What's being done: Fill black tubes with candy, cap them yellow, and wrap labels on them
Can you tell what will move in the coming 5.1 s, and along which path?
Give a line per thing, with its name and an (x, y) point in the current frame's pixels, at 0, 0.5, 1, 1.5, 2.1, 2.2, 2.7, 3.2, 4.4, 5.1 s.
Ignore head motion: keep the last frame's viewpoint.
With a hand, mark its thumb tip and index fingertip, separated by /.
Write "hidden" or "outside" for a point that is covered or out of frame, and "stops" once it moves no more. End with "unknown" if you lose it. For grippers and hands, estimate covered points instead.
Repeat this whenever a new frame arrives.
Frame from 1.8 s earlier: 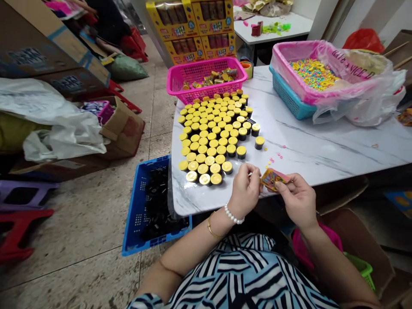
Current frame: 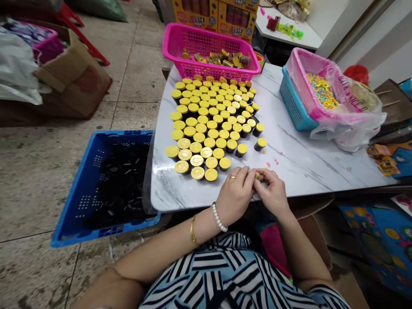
yellow printed sleeve label: hidden hidden hidden hidden hidden (255, 174) (231, 205) (218, 210) (200, 210) (197, 215)
left hand: (253, 186)/(255, 171) (254, 186)/(257, 172) (257, 181)/(259, 168) (258, 187)/(261, 168) (229, 207)/(232, 206) (231, 201)/(234, 204) (228, 211)/(224, 214) (205, 223)/(201, 216) (189, 220)/(186, 216) (191, 230)/(188, 222)
right hand: (254, 180)/(253, 173) (260, 161)/(266, 144) (259, 160)/(263, 144) (263, 152)/(263, 140) (256, 185)/(251, 175) (258, 184)/(253, 176) (230, 212)/(230, 209) (224, 210)/(221, 217) (208, 211)/(207, 218) (204, 217)/(201, 220)

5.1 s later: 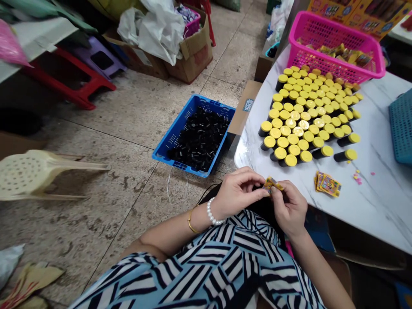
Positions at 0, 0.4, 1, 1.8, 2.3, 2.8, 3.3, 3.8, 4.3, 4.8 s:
yellow printed sleeve label: (273, 185) (272, 184) (270, 185) (273, 171) (280, 173) (289, 178) (278, 190) (276, 180) (276, 177) (281, 178)
black tube with yellow cap: (289, 160) (289, 160) (289, 160) (303, 177) (295, 179) (307, 184) (279, 191) (278, 181) (278, 179) (283, 181)
left hand: (270, 193)/(266, 185) (264, 187)/(256, 168) (270, 191)/(265, 185) (271, 165)/(268, 168) (282, 167)/(276, 170) (280, 182)/(275, 155) (285, 207)/(288, 186) (286, 186)/(284, 178) (286, 185)/(283, 176) (293, 175)/(283, 186)
right hand: (273, 190)/(271, 191) (272, 188)/(270, 189) (269, 188)/(270, 187) (307, 182)/(313, 167) (303, 183)/(304, 173) (308, 187)/(316, 175) (290, 201)/(292, 187) (283, 191)/(287, 180) (289, 188)/(283, 179) (286, 188)/(292, 188)

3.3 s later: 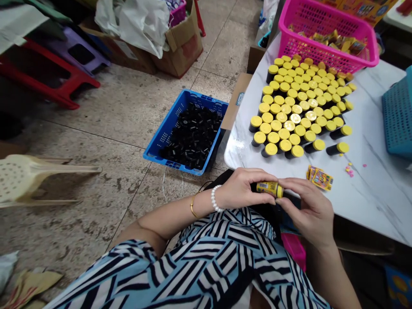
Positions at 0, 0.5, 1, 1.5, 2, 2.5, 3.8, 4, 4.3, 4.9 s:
yellow printed sleeve label: (268, 188) (267, 177) (266, 174) (271, 176) (267, 176) (274, 186) hidden hidden hidden hidden
black tube with yellow cap: (270, 189) (269, 178) (269, 177) (272, 179) (267, 178) (275, 187) hidden hidden hidden hidden
yellow printed sleeve label: hidden hidden hidden hidden hidden hidden hidden (314, 174) (323, 176) (291, 182)
left hand: (275, 205)/(278, 183) (276, 184)/(275, 175) (275, 184)/(273, 174) (282, 174)/(273, 184) (274, 188)/(273, 180) (276, 176)/(277, 182) (284, 193)/(280, 193) (277, 193)/(273, 193) (290, 185)/(283, 182) (291, 184)/(282, 168)
right hand: (281, 199)/(281, 185) (274, 189)/(278, 177) (280, 185)/(274, 177) (277, 186)/(282, 185) (276, 184)/(278, 182) (279, 192)/(276, 178) (333, 178)/(334, 171) (320, 177)/(322, 174) (323, 186)/(329, 179) (290, 186)/(287, 189)

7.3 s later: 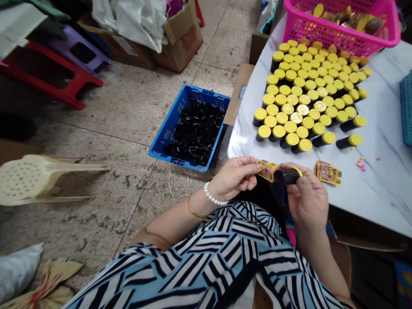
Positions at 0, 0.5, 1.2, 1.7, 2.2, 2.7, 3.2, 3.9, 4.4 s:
yellow printed sleeve label: (267, 171) (268, 170) hidden hidden outside outside outside outside outside
black tube with yellow cap: (288, 176) (287, 178) hidden hidden hidden outside outside outside outside

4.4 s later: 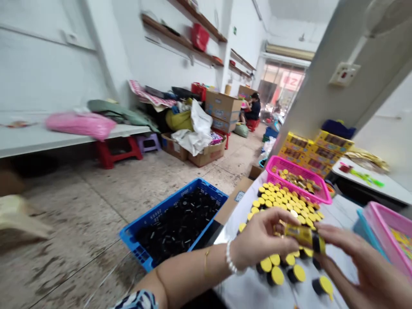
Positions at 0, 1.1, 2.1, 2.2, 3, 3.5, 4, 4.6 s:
yellow printed sleeve label: (298, 235) (229, 289) (239, 292) (238, 293) hidden hidden hidden hidden
black tube with yellow cap: (310, 239) (234, 296) (237, 300) (237, 301) (276, 222) hidden hidden hidden
black tube with yellow cap: (297, 275) (297, 275) (297, 275) (297, 275) (297, 275) (297, 275) (281, 301) (266, 300)
left hand: (299, 247)/(291, 224) (238, 301)/(243, 285) (243, 286)/(239, 299) (242, 284)/(239, 298) (233, 278)/(247, 290) (222, 300)/outside outside outside

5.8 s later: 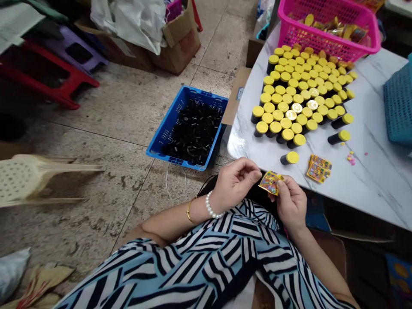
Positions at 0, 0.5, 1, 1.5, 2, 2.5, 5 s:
yellow printed sleeve label: (270, 182) (261, 169) (249, 168) (257, 166) (249, 165) (250, 164) hidden
black tube with yellow cap: (290, 159) (290, 159) (290, 159) (290, 159) (290, 159) hidden (366, 65)
left hand: (265, 170)/(260, 172) (265, 183)/(249, 171) (266, 174)/(254, 152) (245, 165)/(246, 168) (247, 165)/(247, 165) (252, 162)/(252, 165) outside

